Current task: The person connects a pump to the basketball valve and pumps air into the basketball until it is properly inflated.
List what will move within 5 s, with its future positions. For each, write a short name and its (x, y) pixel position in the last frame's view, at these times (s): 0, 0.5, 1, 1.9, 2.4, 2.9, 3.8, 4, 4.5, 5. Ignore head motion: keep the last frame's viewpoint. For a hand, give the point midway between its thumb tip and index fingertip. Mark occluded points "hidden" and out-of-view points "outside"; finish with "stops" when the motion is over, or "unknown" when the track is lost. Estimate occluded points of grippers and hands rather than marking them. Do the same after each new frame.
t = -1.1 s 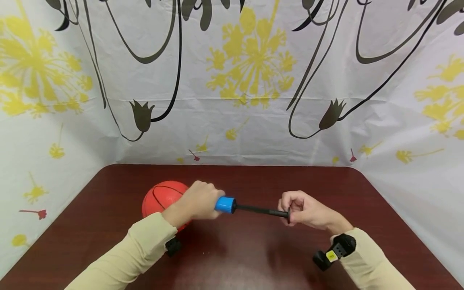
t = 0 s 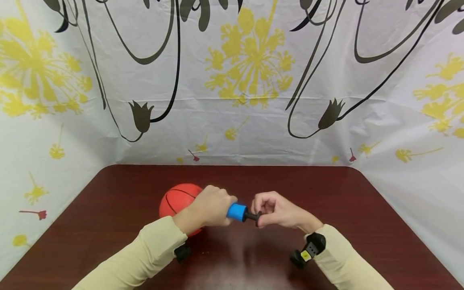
small red basketball: (183, 209) (170, 207) (186, 204) (180, 204) (173, 203) (182, 205) (186, 206) (190, 206) (210, 192) (208, 194)
blue hand pump with black plunger: (225, 208) (211, 205) (228, 209) (221, 206) (216, 204) (223, 206) (230, 209) (234, 207) (250, 197) (251, 203)
left hand: (233, 212) (224, 210) (236, 213) (232, 210) (228, 210) (233, 211) (240, 215) (243, 210) (203, 189) (205, 189)
right hand: (267, 219) (293, 224) (266, 221) (262, 216) (279, 219) (260, 217) (242, 221) (243, 218) (261, 210) (263, 215)

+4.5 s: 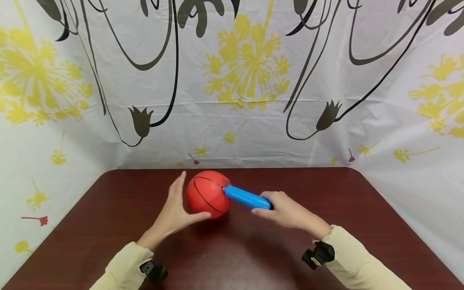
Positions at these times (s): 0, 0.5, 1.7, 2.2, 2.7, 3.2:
small red basketball: (210, 194) (207, 196) (215, 198) (221, 192) (225, 191) (221, 180)
blue hand pump with black plunger: (249, 199) (250, 204) (255, 211) stops
left hand: (202, 191) (205, 191) (223, 196) (234, 195) (237, 192) (234, 184)
right hand: (260, 211) (262, 216) (241, 209) stops

